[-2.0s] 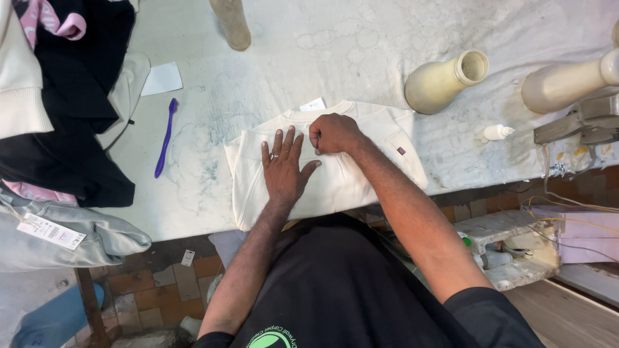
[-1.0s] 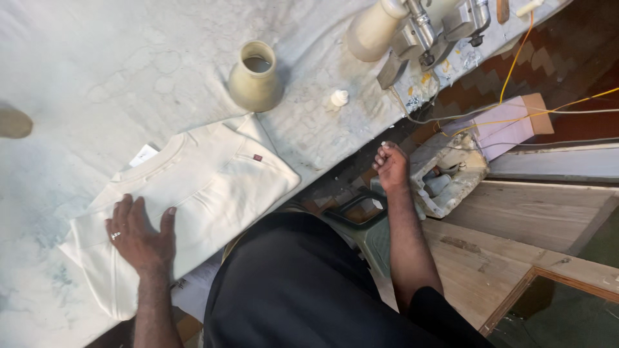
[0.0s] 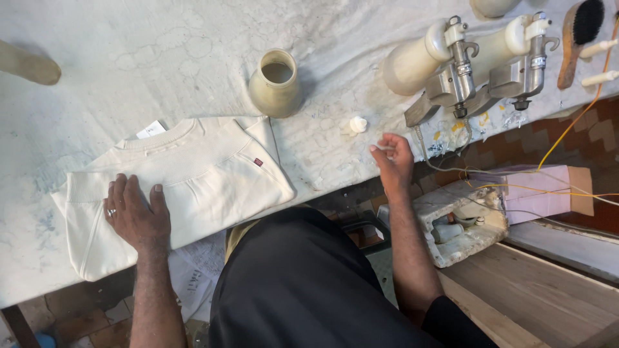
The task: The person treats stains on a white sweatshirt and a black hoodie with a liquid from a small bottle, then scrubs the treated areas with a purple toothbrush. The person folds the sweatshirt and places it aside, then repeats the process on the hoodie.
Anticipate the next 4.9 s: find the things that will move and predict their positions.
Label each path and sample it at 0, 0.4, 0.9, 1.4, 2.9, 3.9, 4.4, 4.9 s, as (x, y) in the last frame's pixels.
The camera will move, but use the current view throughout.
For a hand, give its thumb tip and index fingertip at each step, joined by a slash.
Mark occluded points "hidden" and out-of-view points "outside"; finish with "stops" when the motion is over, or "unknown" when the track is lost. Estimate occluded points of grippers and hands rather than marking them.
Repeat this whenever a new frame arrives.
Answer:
purple toothbrush: outside outside outside outside (111, 193) (102, 210) (141, 196) (120, 196)
small white dropper bottle: (357, 125) (362, 131) (177, 185) (187, 183) (323, 136) stops
left hand: (158, 188)/(134, 182) (131, 198)/(101, 190) (114, 190)/(72, 185) (113, 185)/(100, 184) (128, 215)/(130, 211) (116, 226)/(108, 211) (139, 199)/(134, 202) (132, 201)/(127, 206)
right hand: (373, 150)/(383, 138) (355, 129)/(364, 116) (170, 192)/(169, 175) (180, 189)/(180, 175) (238, 173)/(239, 166) (165, 189)/(159, 133) (171, 193)/(165, 136) (173, 193)/(163, 135)

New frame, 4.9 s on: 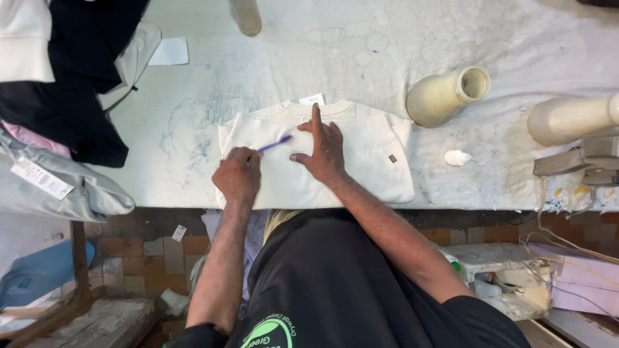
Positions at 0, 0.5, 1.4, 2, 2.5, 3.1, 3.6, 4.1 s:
white sweatshirt with small red label: (311, 158) (311, 158) (311, 158) (311, 158) (311, 158) (318, 178) (318, 156) (296, 184)
purple toothbrush: (266, 148) (272, 143) (260, 122) (188, 102) (171, 107) stops
left hand: (263, 155)/(257, 158) (261, 151)/(254, 154) (259, 130)/(250, 132) (190, 116)/(182, 116) (254, 147)/(245, 137) (234, 229)/(234, 215) (248, 209)/(239, 175) (180, 129)/(187, 124)
right hand: (291, 161)/(316, 109) (292, 160)/(317, 109) (293, 160)/(320, 107) (305, 157)/(331, 114) (374, 160)/(382, 151) (403, 231)/(401, 218) (390, 207)/(397, 169) (460, 157)/(464, 147)

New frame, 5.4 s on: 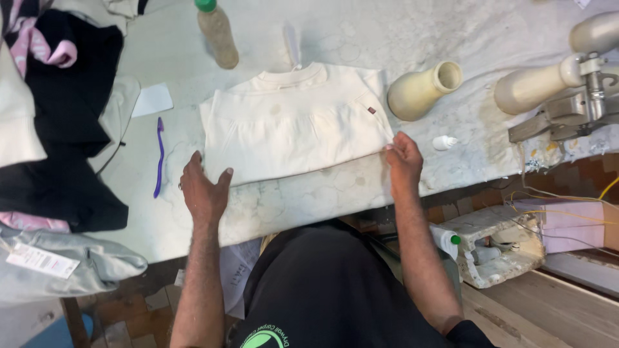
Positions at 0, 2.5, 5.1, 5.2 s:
white sweatshirt with small red label: (295, 126) outside hidden hidden
white sweatshirt with barcode tag: (15, 116) (15, 116) hidden (273, 117)
plastic bottle with green cap: (218, 34) (218, 34) outside outside
left hand: (229, 171)/(195, 153) (340, 167)/(323, 152) unknown
right hand: (389, 146)/(399, 131) (567, 117)/(543, 89) outside outside

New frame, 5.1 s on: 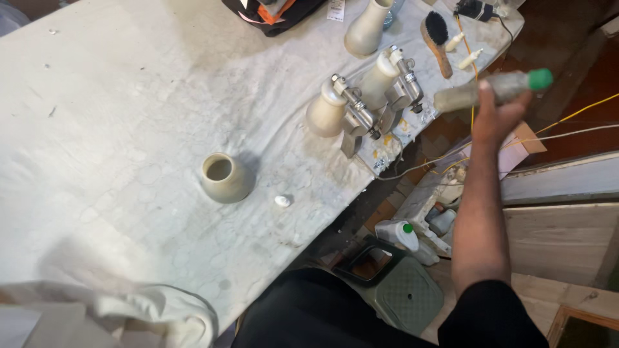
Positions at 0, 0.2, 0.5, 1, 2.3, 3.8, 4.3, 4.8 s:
white sweatshirt with barcode tag: hidden (119, 262) (154, 277) (176, 264) (180, 257) (172, 262) outside outside
purple toothbrush: hidden hidden hidden outside (327, 165) stops
small white dropper bottle: (282, 201) (282, 201) (282, 201) (282, 201) (283, 197) hidden (313, 170) (313, 170)
plastic bottle with green cap: (488, 91) (454, 63) (440, 54) hidden hidden hidden hidden hidden
beige open-necked plastic flask: (225, 178) (225, 178) (225, 178) (225, 178) (225, 178) (249, 114) stops
right hand: (481, 86)/(515, 71) (444, 59)/(473, 38) (417, 63)/(435, 51) (403, 157)/(410, 151) (285, 203)/(284, 176) (258, 138)/(259, 102) (164, 79)/(142, 73) (143, 96)/(118, 96)

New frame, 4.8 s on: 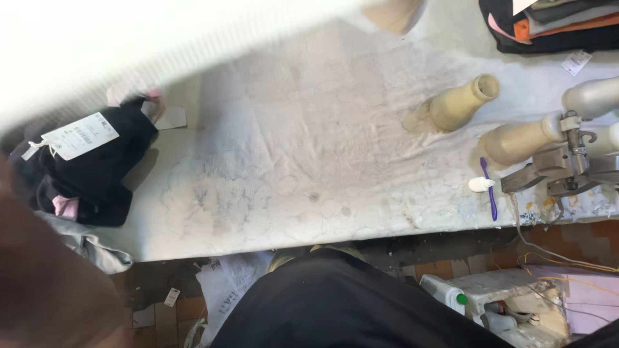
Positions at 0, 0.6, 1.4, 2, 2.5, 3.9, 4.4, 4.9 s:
white sweatshirt with barcode tag: (145, 39) (311, 151) (306, 155) (316, 162) (307, 155) (303, 161) (309, 170) (300, 176)
left hand: (67, 205)/(10, 138) (222, 241)/(208, 243) (223, 226)/(215, 227) (252, 98)/(240, 87) outside/(16, 104) outside (334, 161)/(319, 121) (221, 156)/(196, 141)
right hand: (527, 31)/(521, 20) (412, 236)/(402, 231) (375, 246)/(372, 236) (341, 210)/(349, 182) (344, 206)/(352, 178) (303, 221)/(300, 194) (418, 82)/(424, 77) (419, 38)/(410, 40)

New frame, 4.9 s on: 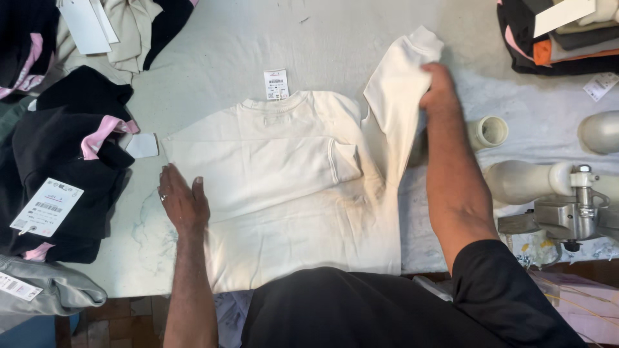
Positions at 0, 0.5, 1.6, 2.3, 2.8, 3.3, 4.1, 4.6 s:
white sweatshirt with barcode tag: (290, 189) (295, 194) (292, 182) (296, 211) (294, 213) (233, 174) (297, 130) (293, 143)
left hand: (202, 178)/(174, 163) (192, 159)/(168, 148) (221, 280)/(217, 271) (185, 317)/(204, 301) (199, 293)/(212, 276) (45, 276)/(24, 241) (244, 225)/(221, 198) (285, 241)/(278, 218)
right hand: (423, 54)/(413, 53) outside (390, 269)/(398, 259) (399, 267)/(393, 260) (405, 252)/(393, 236) (524, 83)/(518, 87) (320, 197)/(318, 188) (305, 233)/(296, 219)

